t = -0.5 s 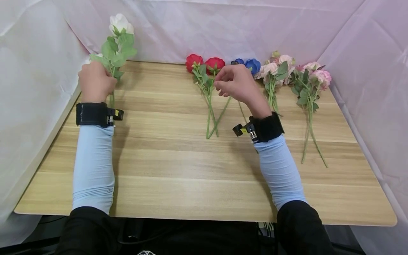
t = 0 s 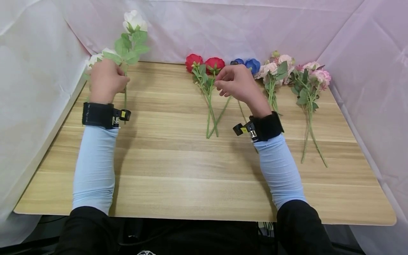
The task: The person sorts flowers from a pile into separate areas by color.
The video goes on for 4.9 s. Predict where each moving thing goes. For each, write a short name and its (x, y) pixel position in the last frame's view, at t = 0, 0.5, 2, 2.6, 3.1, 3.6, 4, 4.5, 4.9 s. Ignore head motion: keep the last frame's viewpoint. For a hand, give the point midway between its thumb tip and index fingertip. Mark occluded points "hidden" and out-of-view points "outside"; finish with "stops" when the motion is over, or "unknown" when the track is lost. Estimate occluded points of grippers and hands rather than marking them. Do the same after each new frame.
white rose: (128, 61) (167, 65) (205, 74) (207, 73) (201, 73) (175, 70) (172, 80) (173, 88) (174, 88)
left hand: (125, 80) (161, 87) (199, 94) (202, 93) (172, 79) (146, 68) (143, 68) (146, 69) (147, 69)
right hand: (215, 82) (214, 82) (198, 86) (201, 85) (195, 85) (177, 80) (174, 87) (175, 94) (175, 94)

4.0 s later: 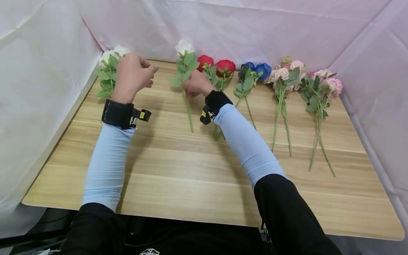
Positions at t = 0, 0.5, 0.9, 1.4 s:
white rose: (184, 80) (185, 88) stops
left hand: (156, 67) (160, 68) (160, 69) (165, 72)

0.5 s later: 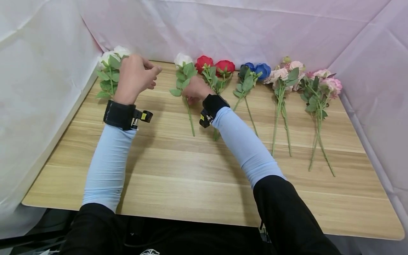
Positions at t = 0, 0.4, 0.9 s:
right hand: (185, 94) (185, 95) (191, 86)

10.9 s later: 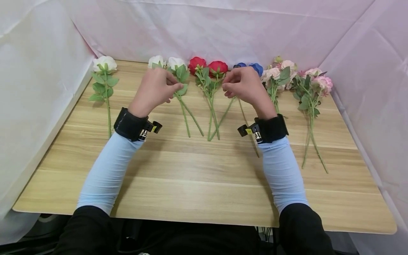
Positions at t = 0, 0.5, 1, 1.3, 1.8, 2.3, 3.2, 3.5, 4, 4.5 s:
white rose: (106, 94) (106, 94) (106, 94) (106, 94) (104, 93) (118, 81) (183, 88) (193, 90) (202, 90) (201, 93)
left hand: (180, 86) (132, 85) (99, 88) (100, 94) (101, 96) (114, 80) (179, 91) (192, 96) (198, 97) (186, 78)
right hand: (223, 85) (224, 86) (223, 84) (223, 83) (222, 84) (223, 83) (199, 88) (195, 87) (201, 90) (199, 89)

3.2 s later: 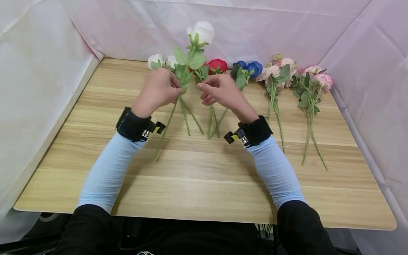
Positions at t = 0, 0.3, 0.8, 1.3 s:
white rose: (182, 86) (193, 88) (202, 88) (201, 91)
left hand: (179, 90) (191, 94) (198, 96) (185, 76)

